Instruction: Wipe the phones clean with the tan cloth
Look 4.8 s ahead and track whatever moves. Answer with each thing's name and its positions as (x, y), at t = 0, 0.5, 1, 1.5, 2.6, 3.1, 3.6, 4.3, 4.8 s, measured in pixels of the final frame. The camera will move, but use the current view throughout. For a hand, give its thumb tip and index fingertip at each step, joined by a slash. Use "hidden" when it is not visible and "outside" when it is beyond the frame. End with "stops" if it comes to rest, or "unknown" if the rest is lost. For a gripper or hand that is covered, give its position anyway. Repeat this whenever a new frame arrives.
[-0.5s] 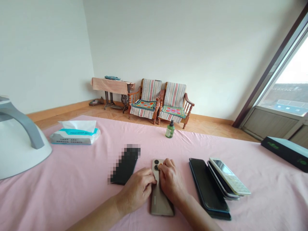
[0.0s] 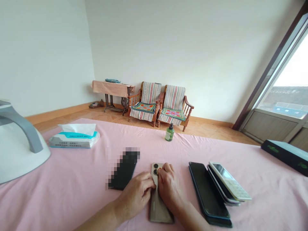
gold smartphone: (161, 194) (158, 184) hidden hidden (161, 191) (161, 192) stops
small tan cloth: (158, 171) (157, 170) (157, 171) (157, 166) (157, 170) (155, 170) (153, 167) (154, 166) (156, 165)
right hand: (163, 174)/(157, 178) (163, 175)/(156, 176) (161, 172)/(156, 175) (163, 170)/(156, 173) (161, 170)/(155, 173) (161, 169)/(155, 173) (158, 168)/(153, 173) (158, 165)/(153, 169) (162, 164)/(156, 168)

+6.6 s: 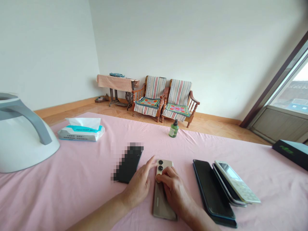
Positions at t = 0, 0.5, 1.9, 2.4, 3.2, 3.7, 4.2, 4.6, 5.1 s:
small tan cloth: (158, 178) (154, 192) (166, 180) (168, 183) (164, 175) (162, 174) (164, 171) (164, 170) (164, 166)
left hand: (145, 179)/(157, 158) (146, 178)/(159, 158) (164, 215)/(164, 171) (163, 215)/(163, 170) (162, 212)/(161, 166) stops
right hand: (164, 178)/(155, 184) (160, 191)/(151, 200) (173, 186)/(163, 188) (174, 189)/(164, 189) (169, 175)/(161, 179) (166, 176)/(158, 179) (170, 172)/(162, 175) (169, 170)/(161, 171) (168, 166)/(161, 168)

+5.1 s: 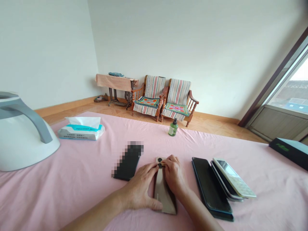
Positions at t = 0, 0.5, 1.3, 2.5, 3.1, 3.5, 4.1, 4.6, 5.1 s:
small tan cloth: (163, 164) (164, 161) (164, 164) (159, 159) (157, 169) (158, 165) (158, 161) (154, 192) (167, 174)
left hand: (163, 211)/(162, 166) (163, 210)/(162, 166) (163, 209)/(162, 166) (162, 211)/(161, 168) (162, 210)/(158, 161) (162, 210)/(158, 158) (160, 210)/(155, 158) (158, 217)/(157, 163) (160, 228)/(162, 170)
right hand: (168, 164)/(161, 166) (168, 162)/(161, 164) (168, 165)/(161, 168) (164, 158)/(156, 159) (164, 169)/(154, 171) (163, 166)/(154, 168) (164, 167)/(153, 166) (159, 195)/(150, 200) (173, 178)/(163, 176)

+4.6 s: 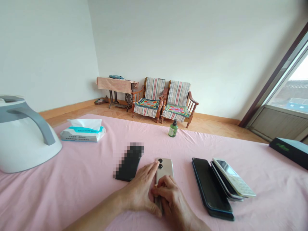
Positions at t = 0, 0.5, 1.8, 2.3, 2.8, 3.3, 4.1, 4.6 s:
gold smartphone: (164, 182) (165, 185) (165, 185) (163, 182) (163, 178) (167, 181) (163, 172) (163, 171)
small tan cloth: (154, 192) (167, 174) (174, 190) (175, 191) (178, 179) (181, 170) (168, 188) (162, 184)
left hand: (159, 217)/(158, 163) (161, 227)/(163, 170) (164, 225)/(165, 173) (166, 224)/(165, 177) (164, 198)/(162, 195) (162, 202)/(164, 201) (158, 187)/(156, 192) (161, 180)/(160, 183)
right hand: (160, 195)/(151, 200) (173, 178)/(164, 177) (175, 193)/(167, 194) (169, 179)/(166, 181) (176, 169)/(174, 169) (181, 165)/(178, 162) (170, 189)/(164, 190) (166, 185)/(157, 182)

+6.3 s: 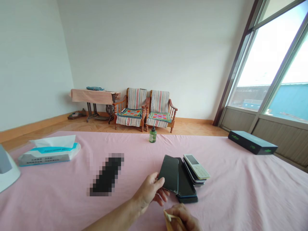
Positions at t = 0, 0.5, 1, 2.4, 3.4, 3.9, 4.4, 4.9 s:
gold smartphone: (169, 174) (181, 176) stops
black smartphone: (106, 175) (106, 175) (106, 175) (137, 180) (147, 189) (147, 190) stops
small tan cloth: hidden hidden hidden (144, 172) (155, 170) (150, 167) (151, 168) (146, 172)
left hand: (167, 178)/(166, 181) (176, 197)/(180, 189) (131, 166)/(131, 155) (133, 177)/(131, 162) (142, 200)/(145, 185) (150, 228)/(147, 186) (151, 226)/(147, 186) (151, 223)/(147, 190)

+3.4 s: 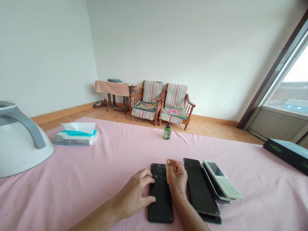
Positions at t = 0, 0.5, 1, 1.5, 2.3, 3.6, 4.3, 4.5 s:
small tan cloth: (168, 171) (162, 166) (164, 167) (158, 171) (155, 168) (152, 172) (153, 168) (153, 168)
left hand: (153, 202)/(157, 186) outside/(159, 187) outside/(159, 187) (161, 230)/(158, 191) outside/(155, 203) outside/(152, 210) outside/(154, 207) (154, 229)/(153, 208)
right hand: (170, 164)/(167, 162) (167, 167)/(160, 168) (170, 171)/(162, 172) (165, 172)/(156, 171) (161, 174)/(152, 175) (157, 173)/(149, 175) (159, 171)/(151, 170) (158, 171)/(151, 171)

